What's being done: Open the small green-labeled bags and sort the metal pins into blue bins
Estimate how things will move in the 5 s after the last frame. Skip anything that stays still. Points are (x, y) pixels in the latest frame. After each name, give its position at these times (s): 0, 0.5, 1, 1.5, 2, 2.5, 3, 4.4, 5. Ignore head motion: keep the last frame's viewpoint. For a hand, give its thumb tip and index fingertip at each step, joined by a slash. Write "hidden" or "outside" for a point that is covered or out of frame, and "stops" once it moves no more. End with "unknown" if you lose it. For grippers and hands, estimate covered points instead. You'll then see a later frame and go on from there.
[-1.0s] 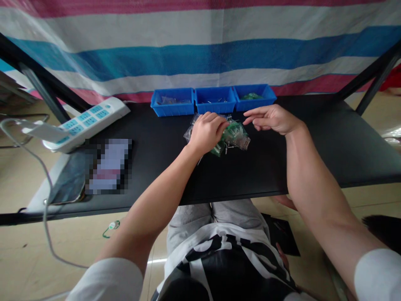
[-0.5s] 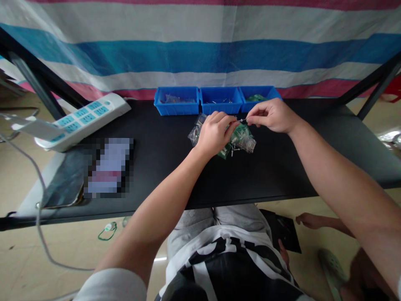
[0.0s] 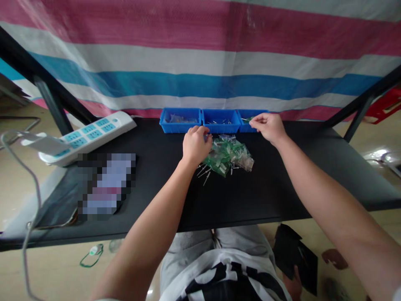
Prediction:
small metal pin: (246, 120) (231, 117) hidden hidden hidden hidden hidden hidden hidden
left hand: (209, 135)/(209, 132) (208, 137)/(209, 135) (225, 149)/(220, 141) (222, 148)/(222, 143) (219, 148)/(219, 144) (215, 141)/(216, 136) (215, 141)/(217, 138) (229, 141)/(222, 151) (226, 137)/(220, 149)
right hand: (249, 122)/(251, 123) (237, 114)/(238, 112) (251, 146)/(250, 142) (239, 139)/(240, 140) (241, 143)/(241, 143) (234, 152)/(235, 155) (231, 170)/(232, 169) (228, 146)/(229, 145) (231, 142)/(228, 147)

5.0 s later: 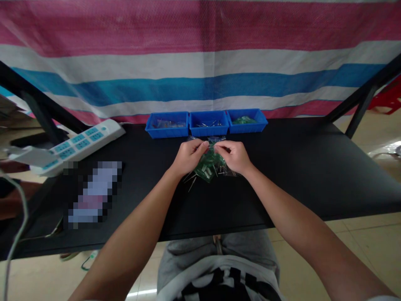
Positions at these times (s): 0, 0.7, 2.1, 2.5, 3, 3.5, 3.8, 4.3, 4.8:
small metal pin: (212, 145) (211, 148) (217, 126) hidden hidden hidden hidden hidden hidden
small clear plastic bag of parts: hidden hidden hidden hidden hidden hidden hidden (201, 150) (207, 144)
left hand: (208, 143)/(205, 154) (207, 146)/(207, 149) (190, 139)/(191, 137) (186, 138)/(187, 138) (201, 147)/(203, 147) (202, 154)/(201, 149) (199, 153)/(200, 146) (201, 149)/(195, 138) (196, 141)/(193, 133)
right hand: (214, 148)/(213, 153) (212, 149)/(215, 154) (220, 125)/(223, 130) (223, 125)/(222, 133) (237, 146)/(236, 145) (237, 148)/(235, 148) (231, 148)/(231, 147) (214, 147)/(213, 143) (216, 146)/(208, 142)

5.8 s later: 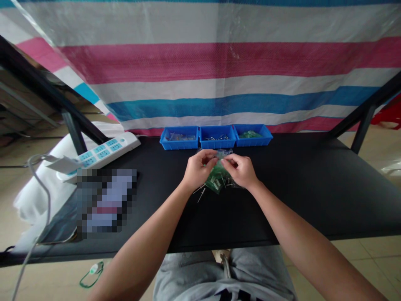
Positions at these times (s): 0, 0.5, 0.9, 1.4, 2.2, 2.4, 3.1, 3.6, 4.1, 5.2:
small clear plastic bag of parts: (221, 155) (185, 133) (182, 138) (182, 138) (182, 138) (182, 138) (182, 138) (182, 138) (182, 138) hidden
small clear plastic bag of parts: hidden hidden hidden hidden hidden hidden (226, 147) (222, 153) (220, 158) (176, 135)
left hand: (217, 160)/(217, 155) (190, 144)/(183, 131) (201, 154)/(189, 135) (205, 157)/(210, 156) (207, 158)/(209, 156) (207, 159)/(209, 157) (204, 157)/(207, 155) (214, 162)/(213, 149) (214, 160)/(218, 163) (191, 149)/(182, 136)
right hand: (222, 161)/(222, 165) (232, 155)/(231, 158) (232, 154)/(230, 156) (231, 156)/(230, 154) (227, 156)/(224, 152) (224, 159)/(221, 156) (228, 153)/(225, 150) (227, 154)/(229, 150) (222, 161)/(225, 161) (228, 155)/(227, 155)

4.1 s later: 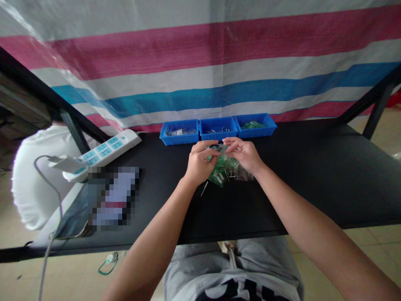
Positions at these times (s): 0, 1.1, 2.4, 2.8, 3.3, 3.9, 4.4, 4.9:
small clear plastic bag of parts: (221, 150) (175, 129) (178, 131) (178, 131) (178, 131) (178, 131) (178, 131) hidden
small clear plastic bag of parts: hidden hidden (215, 150) (214, 146) (222, 150) (221, 149) (210, 135) (180, 129)
left hand: (216, 153)/(220, 155) (192, 143)/(181, 130) (208, 152)/(209, 153) (208, 146)/(208, 146) (217, 154)/(221, 155) (218, 152)/(215, 144) (210, 147)/(208, 136) (193, 143)/(184, 128)
right hand: (223, 153)/(227, 153) (230, 147)/(229, 148) (231, 151)/(229, 151) (223, 153)/(223, 148) (226, 149)/(222, 146) (223, 150)/(225, 152) (226, 146)/(227, 148) (225, 154)/(224, 150)

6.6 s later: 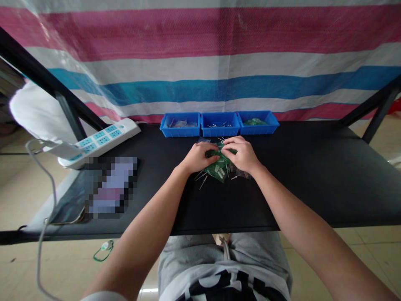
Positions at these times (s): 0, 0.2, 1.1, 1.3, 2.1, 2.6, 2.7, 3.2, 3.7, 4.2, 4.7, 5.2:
small green-labeled bag: (222, 152) (222, 151) (223, 154) (221, 151) (254, 120) stops
left hand: (219, 157)/(220, 151) (218, 157)/(220, 146) (217, 151)/(221, 150) (214, 146)/(219, 146) (214, 144)/(212, 134) (215, 148)/(215, 138) (216, 148)/(216, 140) (219, 155)/(219, 151) (217, 156)/(220, 154) (215, 154)/(220, 151) (222, 153)/(219, 147) (217, 150)/(217, 149)
right hand: (222, 150)/(220, 152) (224, 146)/(224, 148) (223, 149)/(224, 149) (224, 147)/(221, 146) (245, 134)/(255, 118) (247, 137)/(253, 124) (247, 138)/(252, 126) (234, 143)/(236, 129) (220, 157)/(219, 154) (220, 156)/(220, 161) (228, 139)/(228, 142) (222, 149)/(221, 147)

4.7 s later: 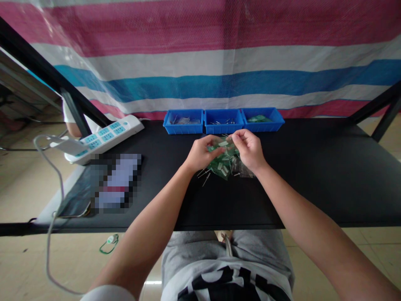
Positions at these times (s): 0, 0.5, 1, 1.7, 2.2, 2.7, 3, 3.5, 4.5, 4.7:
small green-labeled bag: (226, 146) (225, 148) (225, 135) (256, 114) (256, 117) stops
left hand: (226, 150)/(222, 143) (220, 147)/(220, 146) (223, 145)/(216, 128) (217, 142)/(213, 130) (218, 147)/(214, 128) (211, 146)/(217, 138) (211, 147)/(219, 141) (217, 147)/(220, 143) (213, 148)/(220, 148) (215, 145)/(220, 144)
right hand: (232, 135)/(232, 138) (225, 146)/(225, 144) (228, 141)/(232, 124) (249, 134)/(255, 116) (251, 134)/(268, 111) (239, 142)/(236, 141) (228, 157)/(225, 143) (231, 148)/(223, 147) (225, 151)/(226, 153) (225, 148)/(226, 148)

